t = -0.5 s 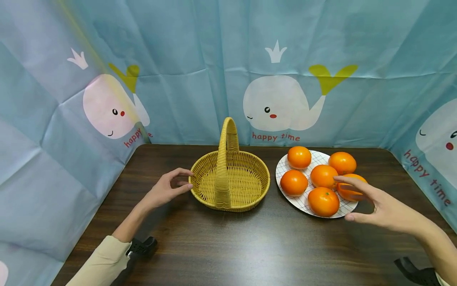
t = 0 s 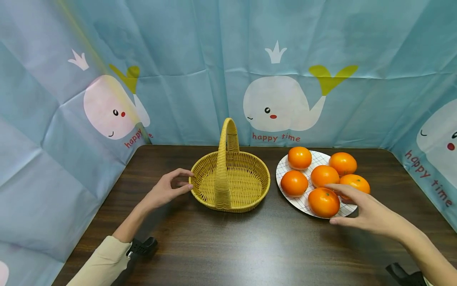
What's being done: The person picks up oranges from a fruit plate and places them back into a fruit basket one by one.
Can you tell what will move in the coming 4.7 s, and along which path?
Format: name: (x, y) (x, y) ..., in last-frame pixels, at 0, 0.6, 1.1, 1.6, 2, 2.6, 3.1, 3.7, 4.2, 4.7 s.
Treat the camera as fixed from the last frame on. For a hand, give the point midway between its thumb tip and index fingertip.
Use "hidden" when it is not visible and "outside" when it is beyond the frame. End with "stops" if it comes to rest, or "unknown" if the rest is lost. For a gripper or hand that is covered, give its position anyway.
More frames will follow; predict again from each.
orange: (323, 203) (323, 202) (324, 202) (322, 187) (310, 177) (293, 173) (280, 176) (261, 178) (256, 180) (250, 184)
right hand: (326, 206) (322, 205) (325, 205) (324, 191) (313, 181) (297, 176) (282, 178) (261, 180) (254, 182) (256, 183)

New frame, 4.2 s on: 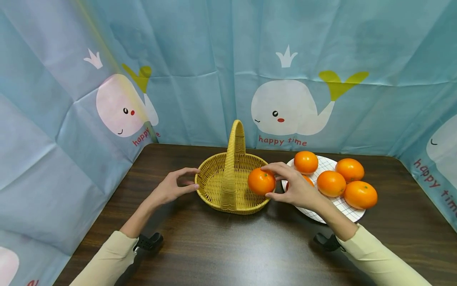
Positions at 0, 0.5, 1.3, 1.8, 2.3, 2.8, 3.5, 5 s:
orange: (262, 182) (255, 186) (252, 174) stops
orange: (301, 186) (301, 186) (301, 186) (301, 186) (301, 186) (300, 187) (302, 185) (285, 169)
right hand: (260, 184) (261, 185) (295, 179) (305, 182) (297, 188) (292, 190) (295, 186) (280, 170)

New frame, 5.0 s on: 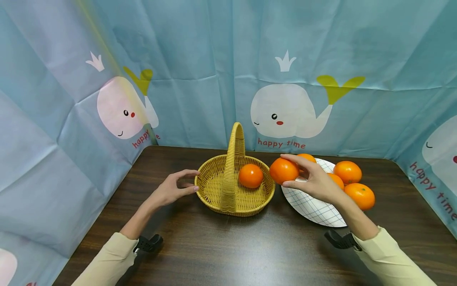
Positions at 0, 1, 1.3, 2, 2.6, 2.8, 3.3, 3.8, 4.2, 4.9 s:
orange: (284, 170) (266, 181) (260, 185) (255, 190) (231, 176) stops
right hand: (279, 171) (259, 184) (253, 189) (248, 194) (266, 190) (275, 187) (300, 181) (321, 180) (321, 182) (323, 188)

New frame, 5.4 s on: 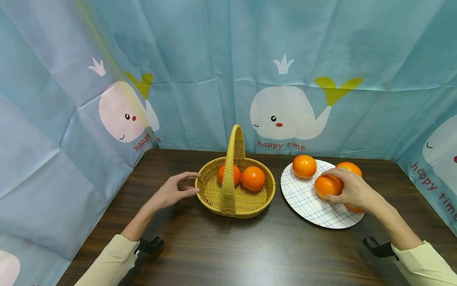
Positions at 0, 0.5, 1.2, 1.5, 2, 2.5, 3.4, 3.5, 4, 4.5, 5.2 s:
orange: (328, 187) (323, 184) (316, 177) (306, 175) (291, 173) (280, 175) (266, 182) (265, 184) (258, 189) (254, 193) (230, 195)
right hand: (322, 189) (319, 184) (314, 177) (305, 175) (290, 174) (280, 176) (266, 183) (264, 185) (256, 191) (256, 192) (286, 185)

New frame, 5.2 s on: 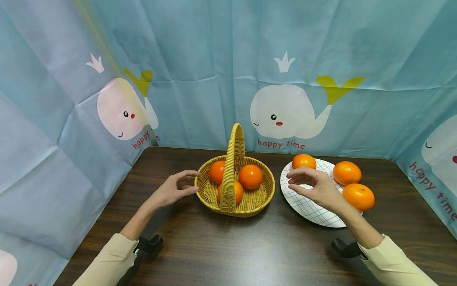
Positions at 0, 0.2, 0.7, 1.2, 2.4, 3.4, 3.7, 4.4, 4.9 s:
orange: (358, 197) (358, 197) (358, 197) (358, 197) (358, 197) (358, 195) (356, 191) (344, 183) (329, 178)
right hand: (286, 185) (295, 183) (318, 181) (339, 179) (359, 196) (358, 195) (357, 192) (346, 185) (331, 182)

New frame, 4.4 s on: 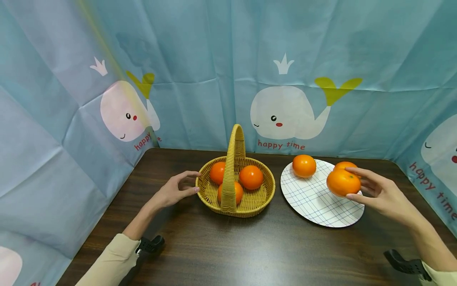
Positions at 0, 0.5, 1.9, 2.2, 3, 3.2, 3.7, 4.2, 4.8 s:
orange: (343, 183) (328, 178) (292, 176) (284, 176) (261, 184) (259, 187) (250, 196) stops
right hand: (346, 185) (330, 181) (292, 178) (284, 178) (259, 186) (258, 189) (275, 183) (305, 176) (313, 167)

